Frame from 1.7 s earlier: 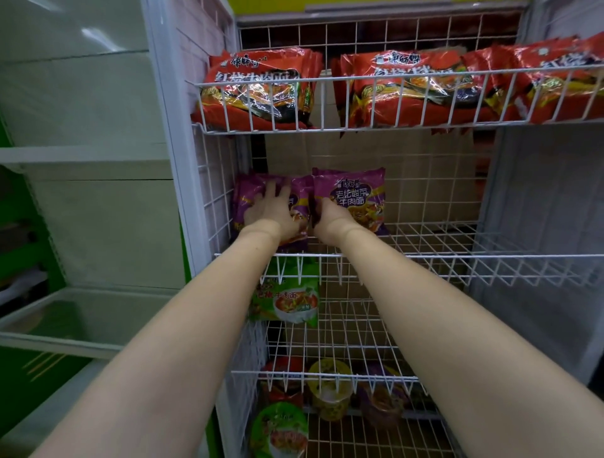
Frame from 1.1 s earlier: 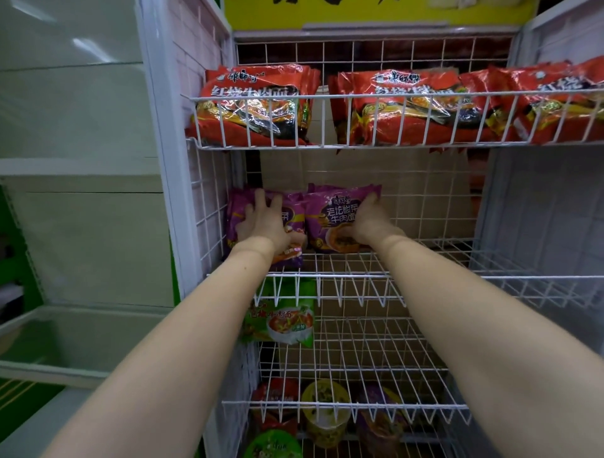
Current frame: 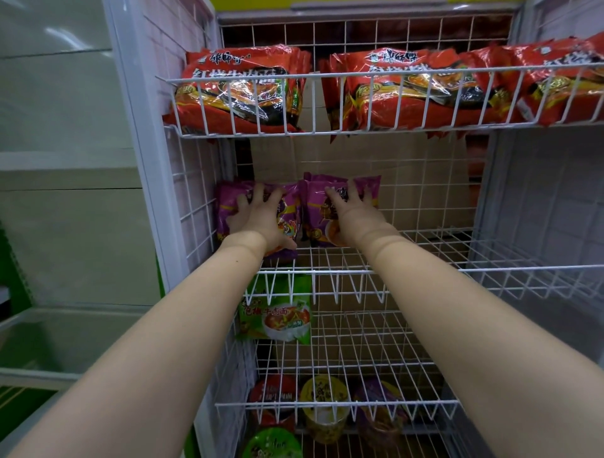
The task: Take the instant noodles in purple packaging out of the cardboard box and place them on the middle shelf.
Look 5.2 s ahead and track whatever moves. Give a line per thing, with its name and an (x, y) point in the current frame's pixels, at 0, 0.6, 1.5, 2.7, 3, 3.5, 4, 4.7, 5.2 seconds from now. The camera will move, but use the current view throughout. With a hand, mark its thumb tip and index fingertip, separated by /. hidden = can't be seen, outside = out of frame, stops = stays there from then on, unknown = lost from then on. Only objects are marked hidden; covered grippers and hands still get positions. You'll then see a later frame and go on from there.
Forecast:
left hand: (296, 248)/(279, 191) (298, 221)/(286, 213) (306, 255)/(300, 253) (504, 182)/(496, 198) outside unknown
right hand: (341, 233)/(329, 186) (341, 232)/(324, 219) (319, 255)/(313, 252) outside/(568, 206) outside unknown

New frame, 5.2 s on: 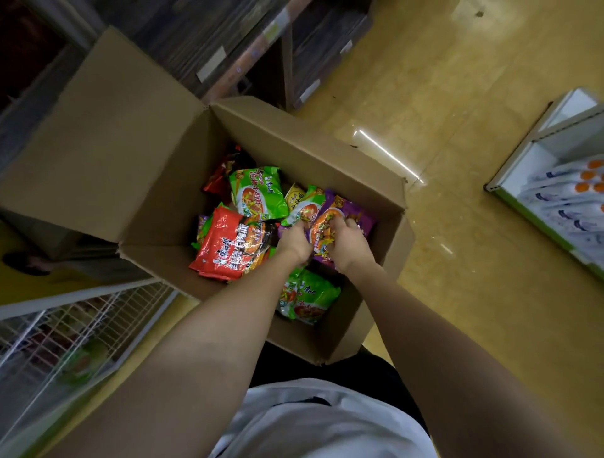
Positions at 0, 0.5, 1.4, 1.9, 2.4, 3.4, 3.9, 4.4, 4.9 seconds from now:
purple instant noodle packet: (337, 229) (315, 242) (211, 233) (157, 306) (51, 390) (16, 412) (29, 388) (23, 380) outside
left hand: (308, 243)/(308, 232) (293, 234)/(297, 234) (120, 254)/(125, 258) (40, 381)/(49, 365) outside outside outside outside outside
right hand: (338, 243)/(336, 221) (323, 244)/(322, 224) (168, 291)/(222, 249) (83, 418)/(158, 350) outside outside outside outside outside

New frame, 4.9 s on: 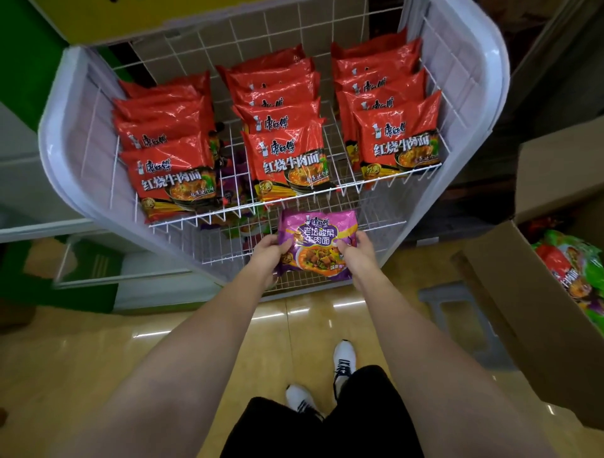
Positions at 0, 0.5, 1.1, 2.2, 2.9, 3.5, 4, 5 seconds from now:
purple instant noodle packet: (317, 243) (313, 236) (282, 208) (269, 187) stops
left hand: (293, 244)/(290, 241) (289, 234)/(286, 231) (261, 213)/(258, 206) (255, 198)/(240, 190) (256, 197)/(248, 174) (246, 218)/(224, 182) (245, 212)/(229, 177) (237, 213)/(225, 178)
right hand: (338, 242)/(341, 236) (330, 232)/(339, 229) (299, 208)/(298, 200) (284, 189)/(285, 180) (279, 187)/(295, 165) (266, 205)/(262, 179) (258, 213)/(251, 168) (262, 210)/(256, 169)

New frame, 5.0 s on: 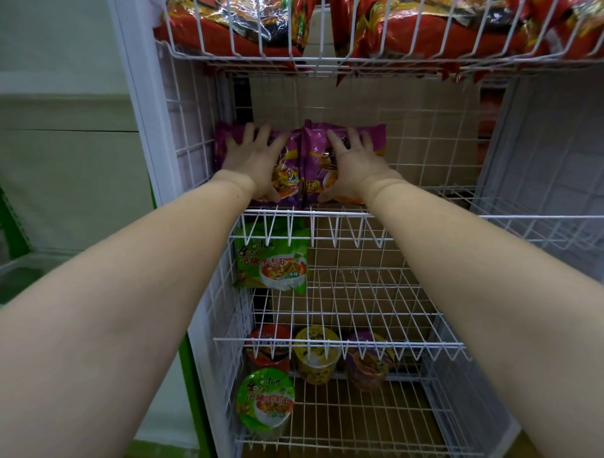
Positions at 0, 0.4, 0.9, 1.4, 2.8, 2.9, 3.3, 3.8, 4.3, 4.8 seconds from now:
left hand: (278, 200)/(284, 132) (296, 190)/(291, 131) (287, 193)/(292, 131) (287, 162)/(268, 125) (295, 156)/(278, 122) (297, 173)/(289, 126) (276, 199)/(297, 133) (275, 194)/(297, 129) (293, 188)/(298, 130) (291, 188)/(298, 147)
right hand: (321, 199)/(332, 127) (317, 199)/(324, 129) (317, 199)/(322, 133) (313, 172)/(324, 125) (315, 192)/(321, 128) (314, 198)/(317, 131) (317, 198)/(319, 131) (321, 200)/(321, 132) (316, 196)/(326, 135) (319, 199)/(329, 134)

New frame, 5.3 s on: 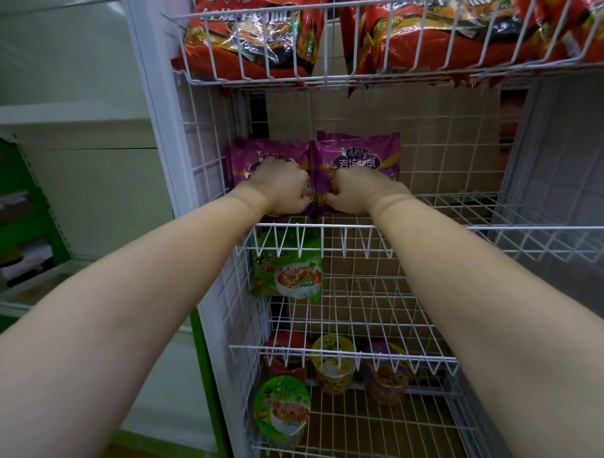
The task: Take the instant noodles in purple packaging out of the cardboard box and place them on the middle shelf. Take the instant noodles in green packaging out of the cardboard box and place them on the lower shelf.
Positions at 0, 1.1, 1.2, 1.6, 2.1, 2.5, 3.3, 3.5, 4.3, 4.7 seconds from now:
left hand: (309, 191)/(289, 192) (313, 210)/(297, 218) (317, 195)/(305, 205) (402, 88)/(392, 109) outside outside outside outside outside outside
right hand: (327, 193)/(345, 201) (343, 223)/(335, 216) (356, 213)/(346, 209) (476, 126)/(460, 140) outside unknown

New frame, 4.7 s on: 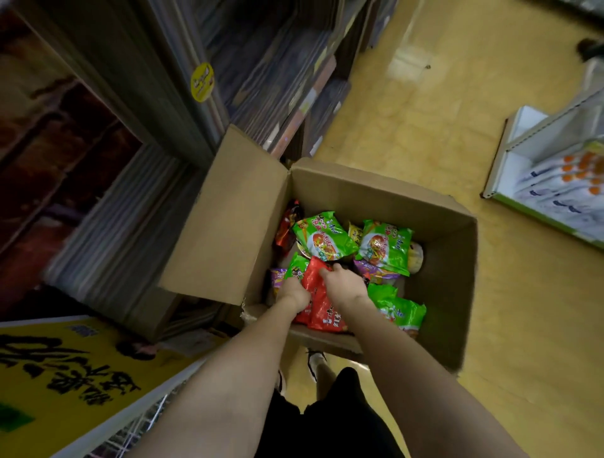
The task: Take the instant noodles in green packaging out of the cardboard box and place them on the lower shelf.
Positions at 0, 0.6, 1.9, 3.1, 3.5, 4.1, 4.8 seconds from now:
red instant noodle packet: (329, 300) (315, 293) outside outside outside outside outside
red instant noodle packet: (308, 291) (293, 267) outside outside outside outside outside
left hand: (310, 290)/(304, 289) (291, 276)/(290, 269) outside unknown
right hand: (337, 281)/(325, 270) (350, 280)/(341, 259) outside/(199, 441) outside outside outside outside

